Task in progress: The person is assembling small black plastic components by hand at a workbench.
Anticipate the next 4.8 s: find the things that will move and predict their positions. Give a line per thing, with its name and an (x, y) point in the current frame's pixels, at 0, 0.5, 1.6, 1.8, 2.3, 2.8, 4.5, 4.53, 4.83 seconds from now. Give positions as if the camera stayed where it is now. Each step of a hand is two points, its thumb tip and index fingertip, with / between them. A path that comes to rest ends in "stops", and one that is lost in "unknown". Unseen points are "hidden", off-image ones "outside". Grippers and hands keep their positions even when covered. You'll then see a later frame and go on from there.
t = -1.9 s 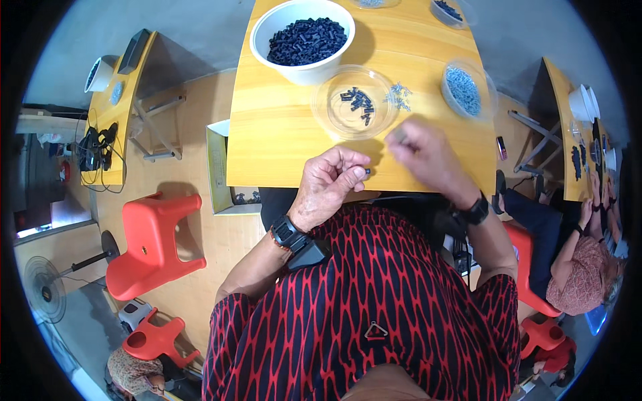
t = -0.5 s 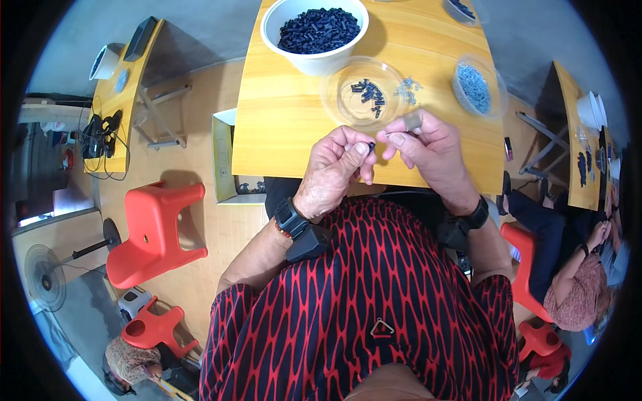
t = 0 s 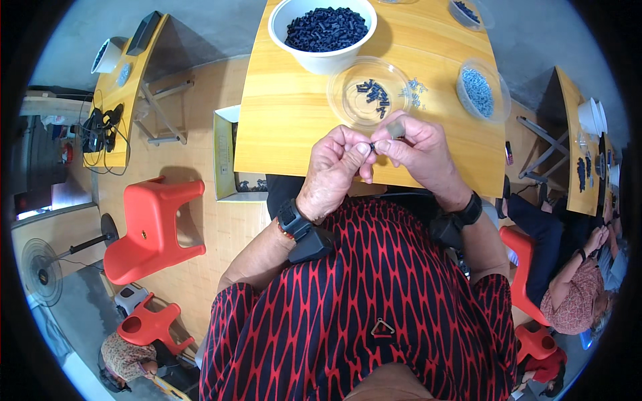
small black plastic component: (372, 146) (370, 150) (352, 147) (351, 145) (367, 145) (367, 144) (371, 144) (373, 144) (363, 150)
small black plastic component: hidden hidden hidden (375, 113) (373, 137) (373, 136) (373, 140) (375, 140) (363, 147)
left hand: (365, 146)/(367, 144) (363, 148)/(365, 149) (343, 147)/(351, 145) (340, 143)/(350, 144) (354, 139)/(363, 145) (355, 139)/(362, 148) (359, 139)/(367, 144) (359, 138)/(368, 142) (352, 150)/(359, 155)
right hand: (382, 144)/(380, 140) (382, 153)/(379, 150) (379, 101)/(386, 98) (380, 115)/(377, 113) (384, 132)/(376, 126) (384, 133)/(375, 127) (372, 161)/(372, 132) (370, 161)/(372, 134) (367, 163)/(368, 143)

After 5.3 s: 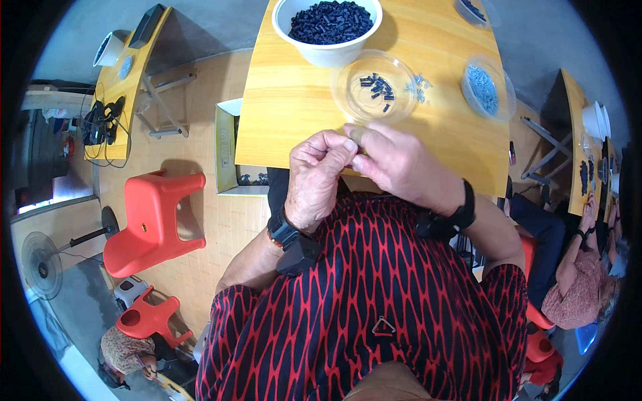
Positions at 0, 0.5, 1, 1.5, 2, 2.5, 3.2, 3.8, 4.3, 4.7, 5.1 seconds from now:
small black plastic component: hidden hidden (374, 103) (374, 139) (378, 150) (381, 159) (382, 156) (383, 150) (384, 150) (382, 150) (378, 154)
left hand: (347, 144)/(352, 146) (214, 148)/(211, 149) (231, 130)/(222, 124) (370, 139)/(364, 125) (386, 178)/(388, 179) (381, 162)/(384, 157) (379, 158)/(380, 153) (376, 152)/(381, 147) (377, 151)/(379, 148) (377, 151)/(379, 150) (373, 153)/(375, 151)
right hand: (357, 158)/(357, 134) (393, 102)/(396, 98) (383, 102)/(392, 94) (389, 142)/(395, 136) (444, 105)/(444, 105) (437, 105)/(440, 106) (401, 148)/(397, 143) (395, 145)/(391, 142) (393, 144)/(390, 141) (394, 154)/(389, 147) (388, 158)/(385, 152)

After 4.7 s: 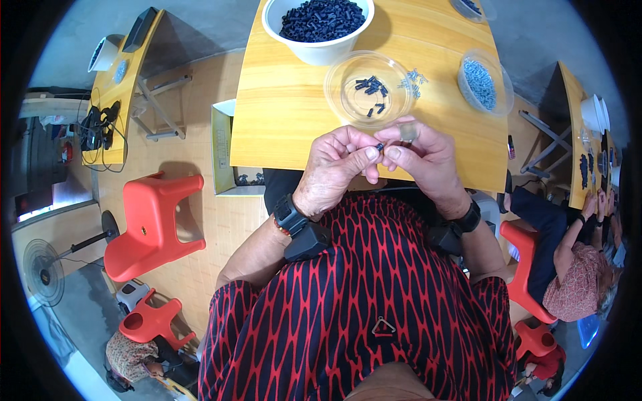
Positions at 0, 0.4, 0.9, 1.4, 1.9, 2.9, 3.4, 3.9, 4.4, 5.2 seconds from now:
small black plastic component: (379, 147) (375, 152) (351, 137) (347, 135) (366, 136) (366, 134) (364, 139) (368, 132) (356, 146) (210, 140)
small black plastic component: hidden hidden hidden (373, 92) (384, 125) (371, 127) (365, 136) (370, 128) (356, 144) (209, 138)
left hand: (374, 149)/(376, 148) (370, 151)/(372, 149) (347, 140)/(348, 136) (340, 139)/(345, 135) (357, 137)/(363, 135) (358, 135)/(364, 132) (358, 138)/(363, 136) (358, 131)/(367, 134) (350, 147)/(355, 149) (210, 145)/(205, 143)
right hand: (392, 151)/(386, 145) (385, 156)/(383, 150) (387, 111)/(390, 110) (382, 94)/(383, 90) (389, 127)/(380, 115) (379, 126)/(370, 116) (372, 139)/(364, 131) (371, 151)/(370, 125) (357, 161)/(356, 142) (399, 76)/(395, 73)

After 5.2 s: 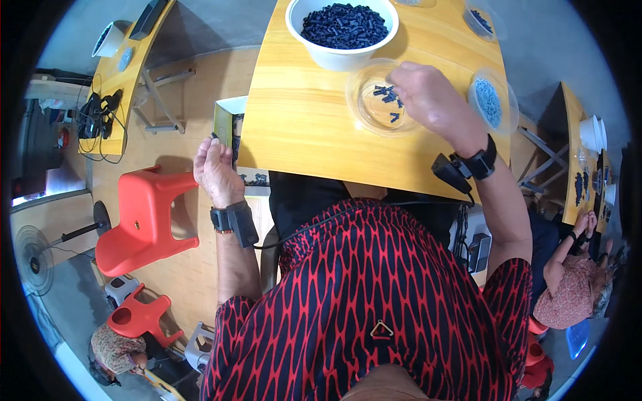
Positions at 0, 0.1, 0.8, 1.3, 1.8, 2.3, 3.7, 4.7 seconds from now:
small black plastic component: hidden hidden (364, 134) (378, 166) (373, 160) (374, 159) (361, 144) (369, 156)
left hand: (213, 141)/(208, 139) (217, 145)/(211, 144) (324, 141)/(330, 134) (377, 167)/(380, 162) (371, 161)/(376, 158) (370, 161)/(374, 155) (347, 142)/(351, 138) (364, 159)/(358, 157)
right hand: (407, 88)/(403, 85) (399, 93)/(396, 91) (386, 141)/(383, 133) (425, 138)/(425, 131) (438, 121)/(440, 121) (438, 135)/(439, 130) (378, 150)/(375, 145) (381, 159)/(378, 153)

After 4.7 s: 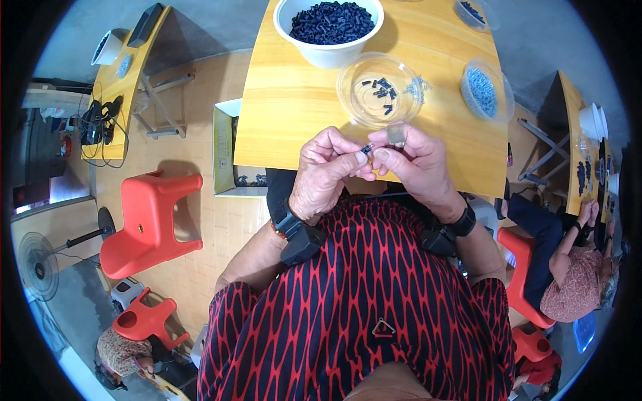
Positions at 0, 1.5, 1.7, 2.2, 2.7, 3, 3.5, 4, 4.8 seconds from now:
small black plastic component: (365, 150) (353, 144) (346, 134) (346, 139) (348, 138) (346, 138) (367, 143) stops
small black plastic component: hidden hidden hidden hidden hidden hidden (395, 138) (373, 146) (372, 144)
left hand: (360, 154)/(355, 151) (352, 147)/(349, 143) (344, 139)/(346, 130) (346, 142)/(346, 134) (347, 141)/(347, 133) (346, 142)/(347, 136) (362, 145)/(365, 137) (363, 152)/(366, 145) (362, 153)/(366, 146)
right hand: (378, 153)/(375, 147) (401, 121)/(406, 120) (405, 90)/(409, 90) (400, 108)/(399, 105) (390, 107)/(396, 105) (406, 80)/(406, 79) (404, 140)/(399, 133) (386, 143)/(383, 138) (383, 146)/(386, 140)

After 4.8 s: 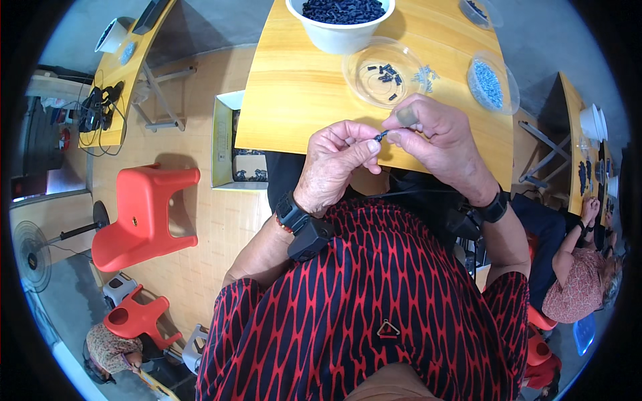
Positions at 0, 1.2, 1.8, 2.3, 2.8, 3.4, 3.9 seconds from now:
small black plastic component: (384, 132) hidden (371, 138) hidden hidden hidden hidden
left hand: (373, 142)/(377, 136) (371, 149)/(371, 142) (361, 142)/(368, 141) (364, 150)/(367, 151) (220, 113)/(214, 114) (244, 118)/(217, 111) (287, 117)/(271, 102)
right hand: (396, 135)/(399, 128) (390, 142)/(394, 136) (371, 165)/(374, 140) (374, 164)/(378, 150) (396, 20)/outside (362, 43)/(334, 19) (357, 29)/(344, 26)

